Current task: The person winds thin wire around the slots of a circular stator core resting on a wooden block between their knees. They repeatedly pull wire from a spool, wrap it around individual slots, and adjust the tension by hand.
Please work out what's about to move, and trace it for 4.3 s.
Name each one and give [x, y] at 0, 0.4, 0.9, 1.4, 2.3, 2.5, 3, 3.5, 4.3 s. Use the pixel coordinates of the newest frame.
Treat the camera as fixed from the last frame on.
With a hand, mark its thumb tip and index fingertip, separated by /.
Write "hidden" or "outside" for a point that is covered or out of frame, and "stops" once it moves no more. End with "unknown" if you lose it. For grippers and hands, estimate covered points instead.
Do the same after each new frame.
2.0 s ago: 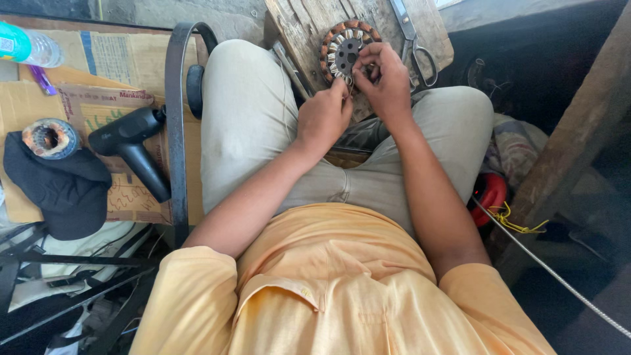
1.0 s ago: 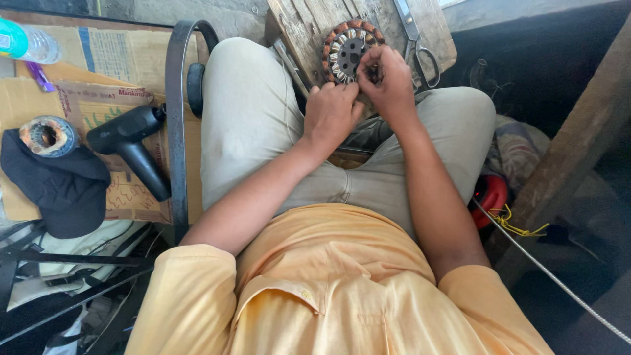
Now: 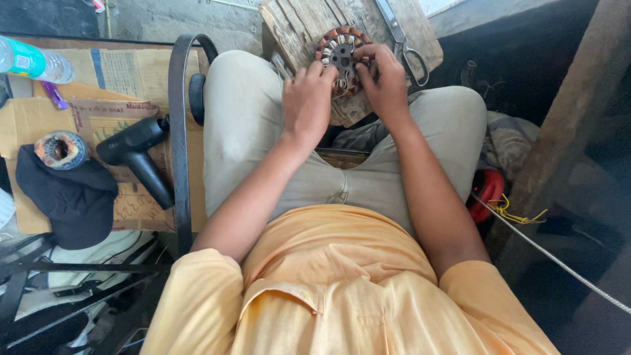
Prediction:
thin white string: [341, 83] [349, 84] [351, 92] [351, 92] [345, 84] [344, 83] [343, 82] [344, 80] [340, 91]
left hand: [329, 82]/[333, 76] [342, 76]/[356, 71] [343, 75]/[344, 72] [340, 75]/[342, 70] [344, 87]/[340, 85] [342, 89]/[339, 85] [344, 88]/[340, 84] [341, 81]/[338, 81] [345, 62]/[350, 55]
right hand: [359, 65]/[360, 52] [356, 102]/[357, 96] [351, 110]/[351, 106] [355, 105]/[356, 104] [353, 84]/[356, 76] [352, 80]/[353, 74] [348, 76]/[351, 72] [356, 81]/[347, 64] [346, 94]/[357, 87]

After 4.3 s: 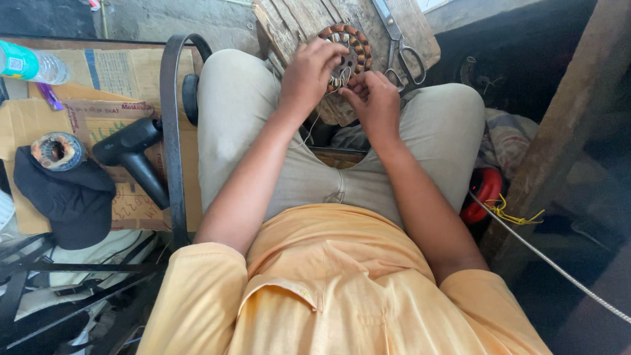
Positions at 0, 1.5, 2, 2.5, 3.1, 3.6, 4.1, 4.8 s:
left hand: [339, 59]/[344, 52] [342, 74]/[351, 67] [336, 77]/[334, 73] [346, 78]/[342, 76] [346, 69]/[342, 63] [344, 76]/[342, 77] [343, 86]/[342, 80] [343, 82]/[339, 72]

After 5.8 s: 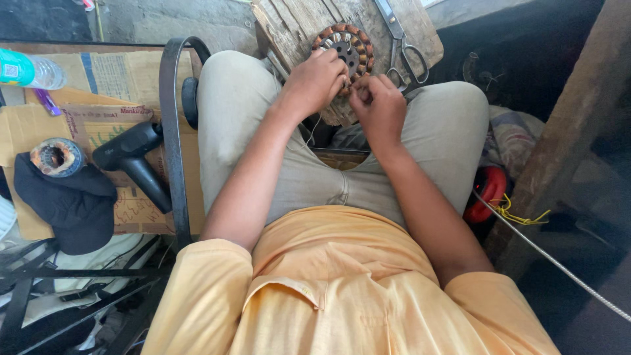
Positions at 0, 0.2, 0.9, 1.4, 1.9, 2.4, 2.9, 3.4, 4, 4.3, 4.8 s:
thin white string: [347, 87] [345, 84] [344, 84] [344, 85] [343, 86] [342, 84] [339, 86] [339, 87] [339, 87] [338, 87] [327, 80]
left hand: [344, 77]/[342, 73] [345, 78]/[342, 73] [343, 78]/[340, 76] [340, 81]/[339, 77] [343, 78]/[341, 74] [341, 79]/[339, 75] [340, 83]/[338, 76] [341, 74]/[337, 68] [340, 73]/[338, 68] [340, 73]/[338, 67] [329, 64]/[314, 85]
right hand: [352, 91]/[357, 87] [347, 90]/[351, 85] [347, 88]/[350, 84] [351, 85]/[354, 85] [344, 91]/[351, 87] [344, 87]/[348, 85] [342, 89]/[352, 88] [345, 93]/[351, 92] [342, 92]/[346, 86] [341, 92]/[345, 83] [363, 91]/[379, 100]

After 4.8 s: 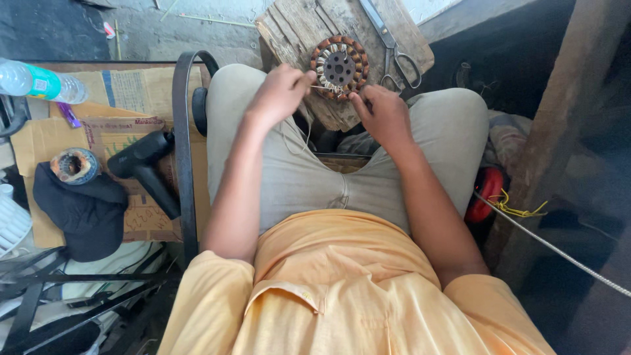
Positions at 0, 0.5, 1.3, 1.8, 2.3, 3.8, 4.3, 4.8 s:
thin white string: [317, 88] [315, 109] [382, 141] [391, 130] [347, 95] [374, 83] [377, 82] [379, 77]
left hand: [319, 73]/[306, 93] [306, 94]/[309, 94] [420, 122]/[416, 111] [366, 159]/[392, 158] [353, 71]/[352, 67] [345, 70]/[343, 66] stops
right hand: [351, 96]/[367, 104] [356, 150]/[339, 135] [395, 110]/[384, 101] [429, 89]/[418, 68] [357, 97]/[351, 99] [369, 84]/[370, 83] [372, 83]/[372, 84] [373, 79]/[372, 79]

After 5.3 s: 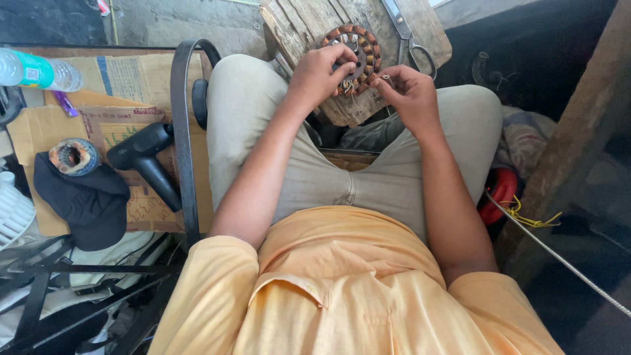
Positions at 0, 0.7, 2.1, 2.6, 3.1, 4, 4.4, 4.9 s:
thin white string: [382, 78] [372, 88] [201, 39] [188, 88] [223, 81] [359, 84] [368, 81] [372, 77]
left hand: [355, 65]/[353, 62] [354, 67]/[351, 59] outside unknown
right hand: [378, 82]/[378, 79] [370, 91]/[382, 90] [356, 102]/[359, 95] [356, 93]/[359, 83] [373, 71]/[370, 71] [392, 122]/[390, 114] [370, 84]/[371, 76] [380, 81]/[382, 84]

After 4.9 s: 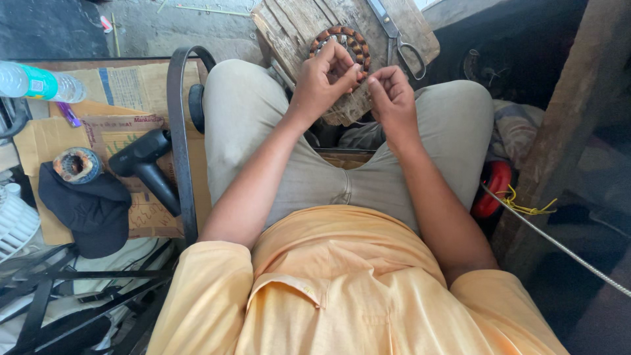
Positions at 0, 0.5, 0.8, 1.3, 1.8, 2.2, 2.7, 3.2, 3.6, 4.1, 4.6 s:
thin white string: [364, 78] [387, 113] [378, 104] [374, 101] [370, 99] [370, 90] [368, 91] [368, 91] [359, 91] [351, 92] [351, 91]
left hand: [357, 67]/[347, 66] [349, 85]/[345, 75] [345, 88]/[344, 80] [345, 90]/[345, 74] [344, 86]/[339, 79] [346, 81]/[340, 76] [346, 81]/[340, 76] [343, 83]/[340, 77] [343, 69]/[338, 63] [342, 70]/[340, 65] [344, 76]/[341, 70]
right hand: [371, 82]/[374, 84] [401, 105]/[403, 101] [380, 97]/[383, 94] [377, 92]/[378, 99] [372, 93]/[375, 99] [373, 87]/[378, 90] [372, 89]/[375, 90] [372, 87]/[376, 91] [362, 91]/[371, 90] [354, 92]/[363, 92] [353, 92]/[362, 94]

